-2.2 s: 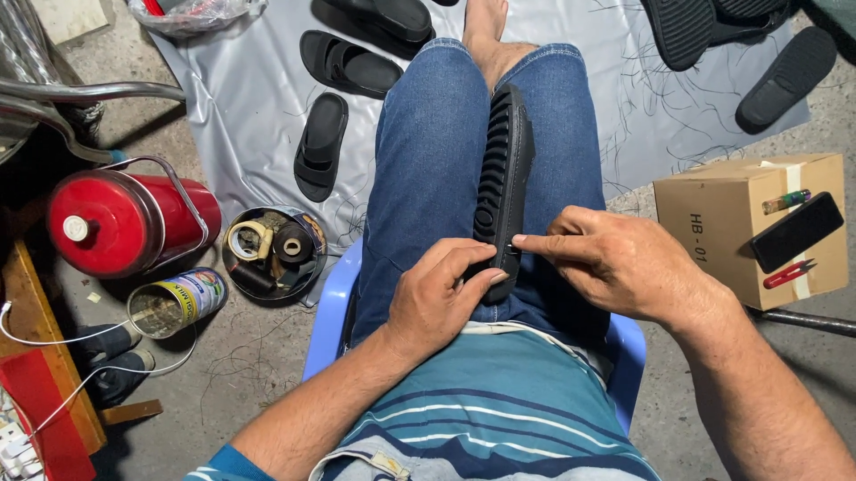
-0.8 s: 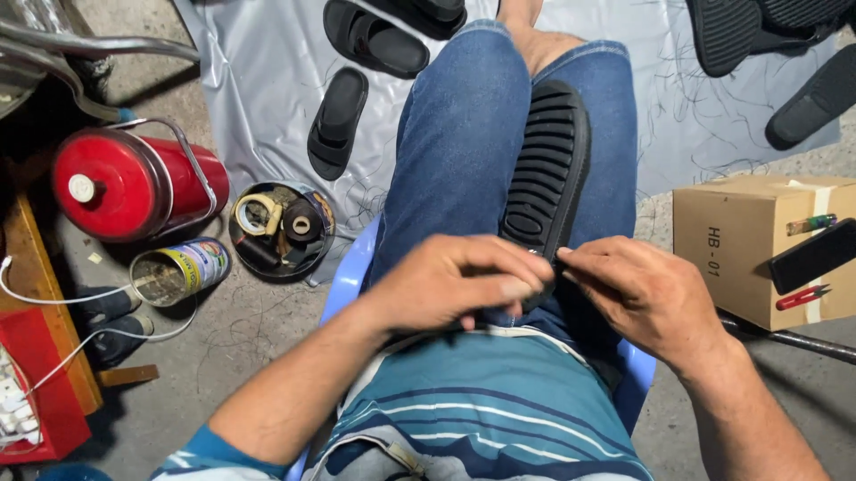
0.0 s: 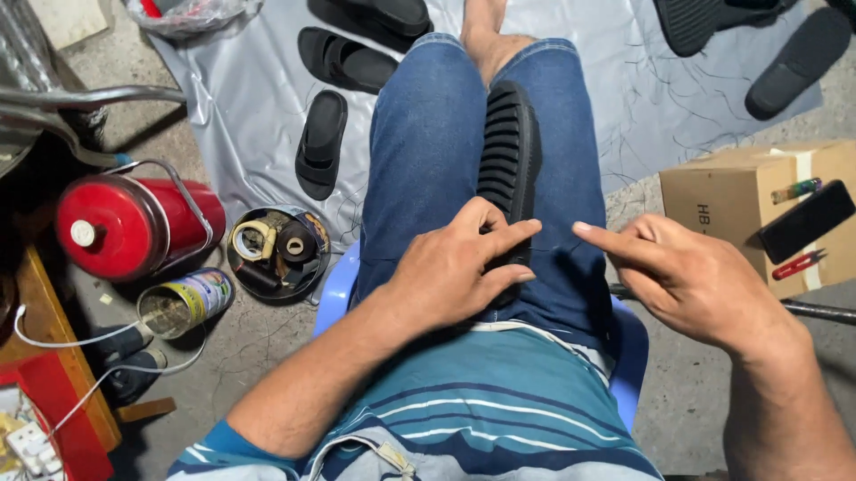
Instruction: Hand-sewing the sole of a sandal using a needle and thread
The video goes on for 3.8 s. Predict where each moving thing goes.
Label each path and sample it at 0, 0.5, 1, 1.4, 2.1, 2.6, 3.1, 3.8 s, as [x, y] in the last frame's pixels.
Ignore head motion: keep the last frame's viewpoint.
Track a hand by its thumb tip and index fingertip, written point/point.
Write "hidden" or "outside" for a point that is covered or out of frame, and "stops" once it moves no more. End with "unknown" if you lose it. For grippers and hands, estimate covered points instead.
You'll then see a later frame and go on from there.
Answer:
wooden-handled sewing awl: hidden [577, 248] [572, 256] [568, 262] [567, 256] [557, 252] [556, 248] [550, 248]
thin black sewing thread: [556, 246] [537, 247] [525, 251] [526, 257] [530, 246] hidden hidden hidden
left hand: [527, 275]/[536, 223] [516, 259]/[521, 249] [493, 291]/[504, 284] [469, 277]/[476, 262] [471, 268]/[506, 245] [434, 223]/[430, 192] [509, 278]/[502, 247] [507, 275]/[511, 252]
right hand: [626, 272]/[581, 227] [559, 242]/[552, 248] [846, 157]/outside [544, 260]/[540, 248] [538, 250]/[536, 245] [573, 264]/[528, 241] [572, 257]/[525, 237] [554, 258]/[528, 239]

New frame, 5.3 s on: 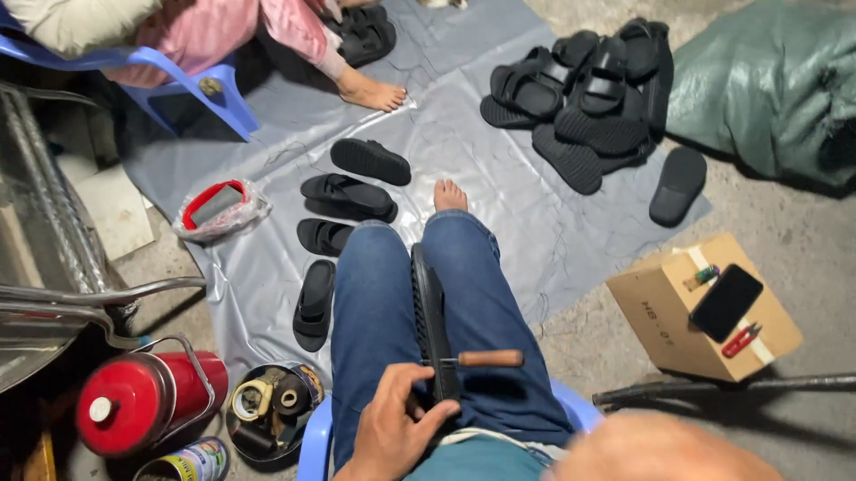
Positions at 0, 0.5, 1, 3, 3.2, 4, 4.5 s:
left hand: [454, 406]/[430, 377] [454, 411]/[438, 388] [442, 408]/[429, 384] [365, 376]/[368, 365] [401, 374]/[406, 364] [423, 384]/[425, 374] [420, 387]/[426, 382]

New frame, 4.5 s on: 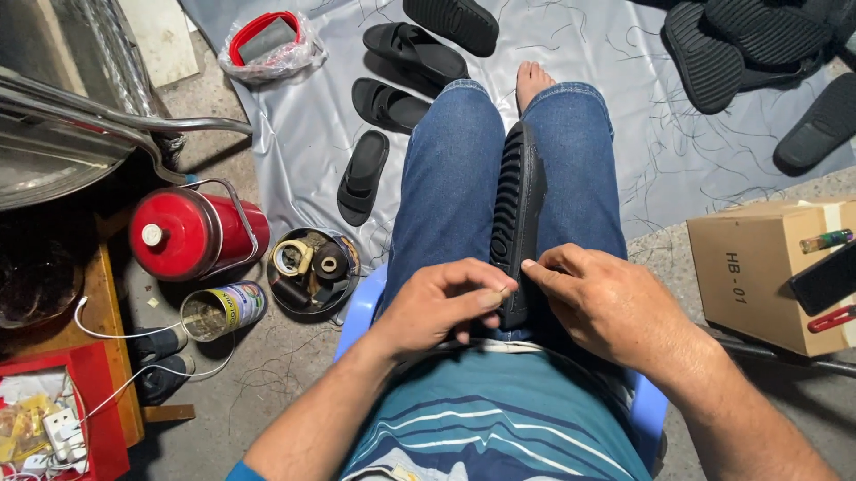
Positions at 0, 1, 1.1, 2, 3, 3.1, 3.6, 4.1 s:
wooden-handled sewing awl: hidden hidden hidden [555, 284] [566, 263] [563, 264] stops
thin black sewing thread: hidden [554, 264] [553, 265] [523, 274] [528, 252] [525, 256] [522, 261] hidden
left hand: [496, 298]/[504, 294] [531, 293]/[538, 245] [532, 284]/[540, 254] [515, 301]/[518, 292] [465, 349]/[487, 356] [484, 306]/[506, 277] [479, 286]/[501, 257] [499, 286]/[498, 250]
right hand: [556, 298]/[533, 276] [618, 302]/[574, 255] [619, 301]/[571, 254] [540, 293]/[545, 284] [543, 250]/[539, 243] [540, 251]/[536, 244] [536, 259]/[535, 252] [576, 291]/[534, 257]

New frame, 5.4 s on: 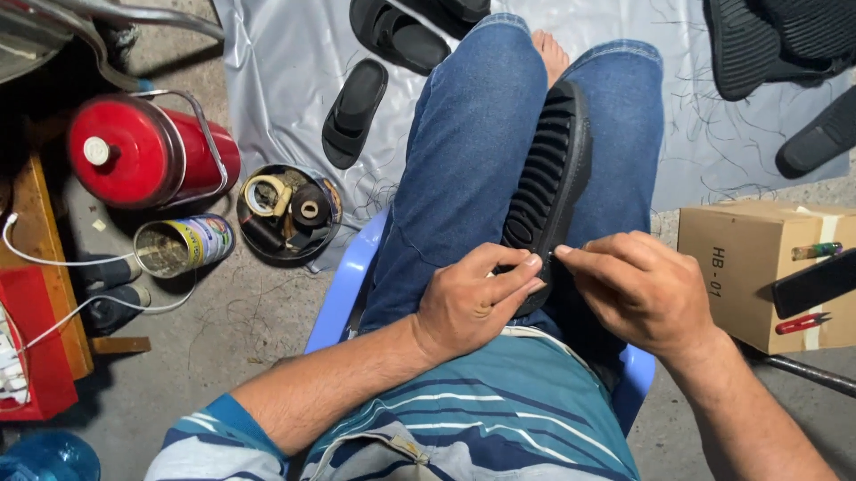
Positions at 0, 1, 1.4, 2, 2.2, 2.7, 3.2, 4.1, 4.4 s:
black ribbed-sole sandal: [548, 194] [555, 201] [552, 205] [550, 207] [557, 204] [558, 217] stops
wooden-handled sewing awl: hidden hidden hidden [638, 297] [609, 279] [628, 298] [603, 279] [642, 287] [611, 272]
thin black sewing thread: hidden hidden hidden [574, 269] [565, 259] [565, 264] [566, 268] [451, 223] [469, 202]
left hand: [538, 283]/[541, 264] [516, 253]/[524, 228] [502, 273]/[571, 238] [553, 265]/[561, 260] [549, 262]/[555, 253] [539, 309]/[549, 307] [497, 278]/[511, 266] [395, 188]/[389, 216] [452, 206]/[423, 203]
right hand: [577, 266]/[562, 250] [585, 283]/[563, 250] [603, 306]/[566, 254] [601, 314]/[604, 231] [567, 267]/[554, 253] [581, 306]/[576, 306] [591, 283]/[588, 267] [628, 298]/[597, 253] [600, 295]/[575, 247]

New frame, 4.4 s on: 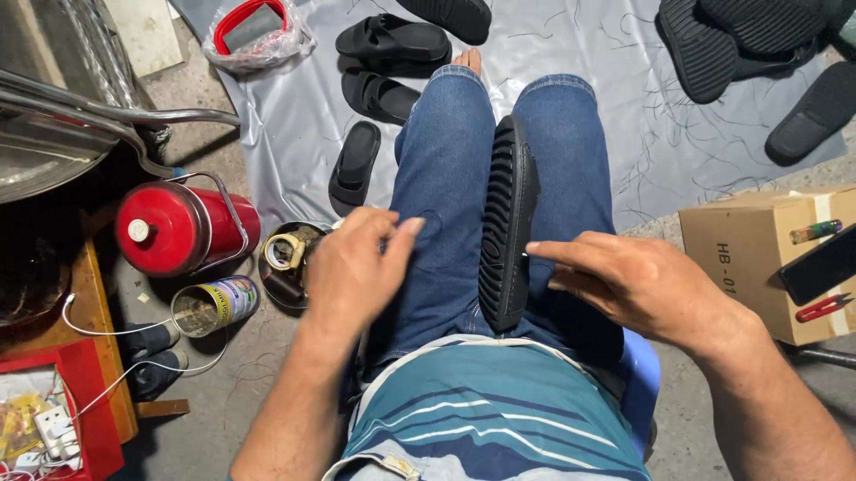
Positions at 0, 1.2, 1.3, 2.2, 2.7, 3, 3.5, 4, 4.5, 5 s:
wooden-handled sewing awl: [564, 265] hidden hidden [549, 256] [575, 261] [590, 265] [617, 271] [558, 277] [566, 267] [575, 256]
thin black sewing thread: [433, 222] [424, 254] hidden hidden hidden [548, 249] [554, 247] [525, 271] [501, 266] [479, 261]
left hand: [417, 226]/[397, 229] [508, 283]/[503, 262] [508, 282]/[507, 263] [450, 282]/[459, 278] [496, 269]/[515, 243] [471, 271]/[528, 235] [532, 264]/[537, 260] [515, 289]/[518, 281] [486, 274]/[498, 233] [512, 326]/[523, 263]
right hand: [560, 288]/[528, 247] [567, 282]/[527, 252] [562, 281]/[529, 249] [548, 274]/[528, 250] [556, 280]/[531, 251] [629, 288]/[582, 241] [582, 298]/[574, 213] [547, 286]/[546, 275] [613, 251]/[614, 217] [550, 249]/[542, 239]

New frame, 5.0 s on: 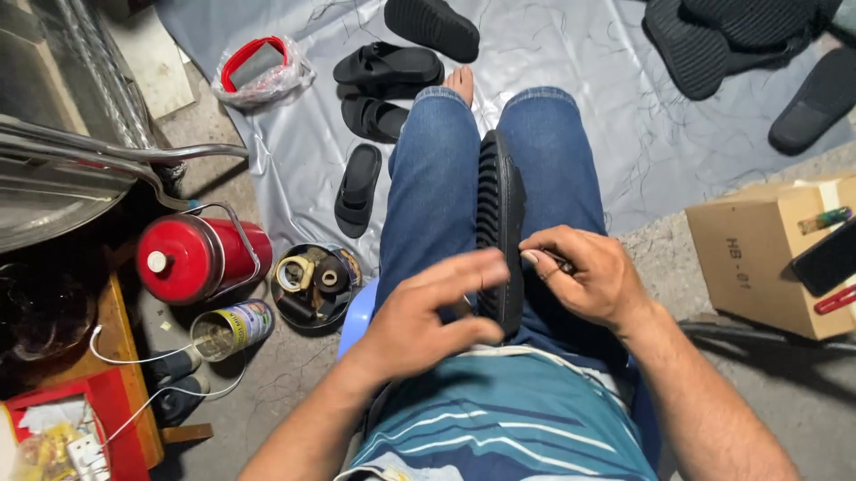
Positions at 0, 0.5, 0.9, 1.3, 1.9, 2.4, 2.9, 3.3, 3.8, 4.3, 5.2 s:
wooden-handled sewing awl: [559, 262] [570, 264] [552, 265] [548, 263] [543, 261] [533, 257] [532, 258] [557, 258] [588, 257] [563, 263] hidden
thin black sewing thread: [469, 273] [451, 270] hidden hidden hidden [472, 271] [488, 254] hidden hidden hidden hidden
left hand: [497, 335]/[504, 272] [401, 253]/[424, 248] [467, 275]/[459, 239] [498, 287]/[488, 265] [502, 285]/[495, 265] [443, 288]/[450, 285] [477, 259]/[478, 239] [474, 283]/[518, 228] [488, 272]/[499, 233] [516, 295]/[499, 232] [497, 288]/[507, 281]
right hand: [534, 257]/[526, 247] [556, 287]/[544, 238] [560, 280]/[519, 256] [557, 271]/[513, 252] [541, 263]/[517, 250] [537, 272]/[517, 252] [533, 278]/[515, 249] [540, 283]/[518, 252] [595, 280]/[553, 243] [528, 261]/[522, 256] [574, 253]/[578, 259]

